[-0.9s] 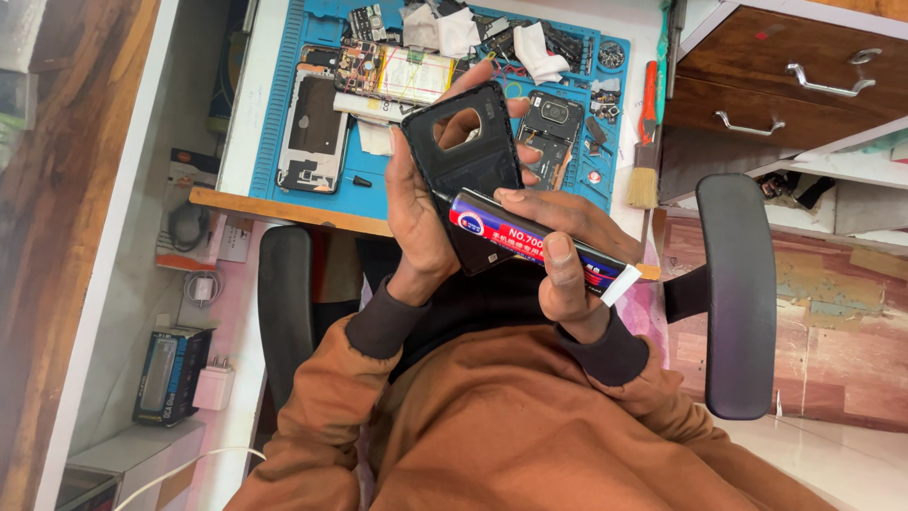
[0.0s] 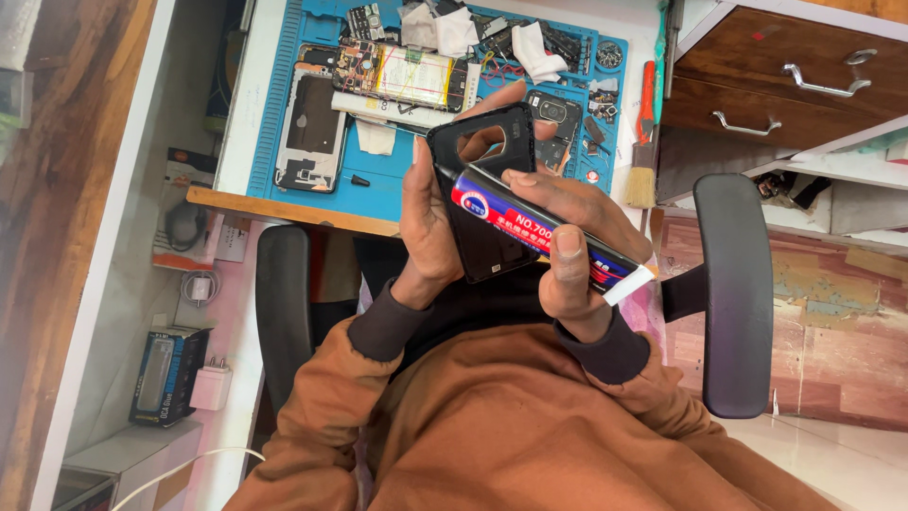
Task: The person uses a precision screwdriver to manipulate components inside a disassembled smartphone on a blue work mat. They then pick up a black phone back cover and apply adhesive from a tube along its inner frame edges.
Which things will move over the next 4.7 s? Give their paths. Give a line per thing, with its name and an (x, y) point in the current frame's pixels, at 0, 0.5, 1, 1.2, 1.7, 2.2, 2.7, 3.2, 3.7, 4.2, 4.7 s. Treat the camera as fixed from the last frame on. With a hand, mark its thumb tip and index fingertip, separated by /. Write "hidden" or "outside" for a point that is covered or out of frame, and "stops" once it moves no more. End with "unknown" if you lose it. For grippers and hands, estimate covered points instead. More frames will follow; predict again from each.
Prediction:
red and blue adhesive tube: (546, 233) (548, 230) (552, 235) (554, 234) (554, 244) (554, 251) (553, 253) (551, 253) (550, 262) (546, 267) (546, 259)
left hand: (408, 140)/(510, 100) (415, 143)/(519, 109) (412, 143)/(517, 104) (412, 141)/(517, 102) (408, 138)/(512, 99) (408, 133)/(514, 97) (402, 132)/(507, 90) (399, 131)/(503, 89) (398, 130)/(501, 87) (388, 129)/(488, 83) (391, 129)/(490, 84)
right hand: (568, 226)/(525, 181) (577, 226)/(533, 178) (579, 226)/(534, 186) (582, 227)/(534, 186) (578, 234)/(533, 196) (576, 241)/(532, 205) (573, 242)/(532, 210) (570, 245)/(528, 214) (569, 249)/(529, 220) (559, 251)/(522, 228) (562, 250)/(523, 221)

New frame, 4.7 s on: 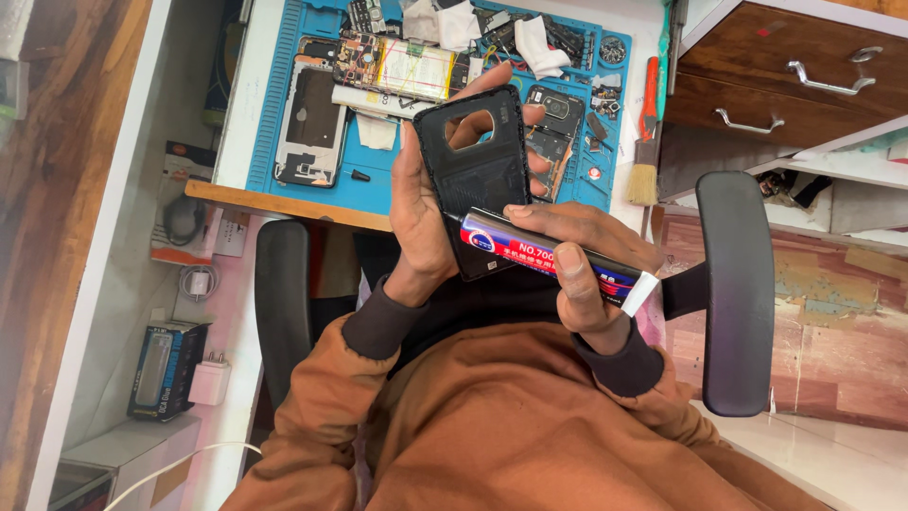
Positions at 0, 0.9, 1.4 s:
black phone back cover: (478, 179) (458, 208) (498, 269)
red and blue adhesive tube: (550, 257) (643, 151) (517, 192)
left hand: (394, 124)/(495, 79) (385, 143)/(491, 108) (420, 211)/(506, 132)
right hand: (567, 248)/(527, 218) (704, 151)/(642, 122) (575, 158)/(503, 189)

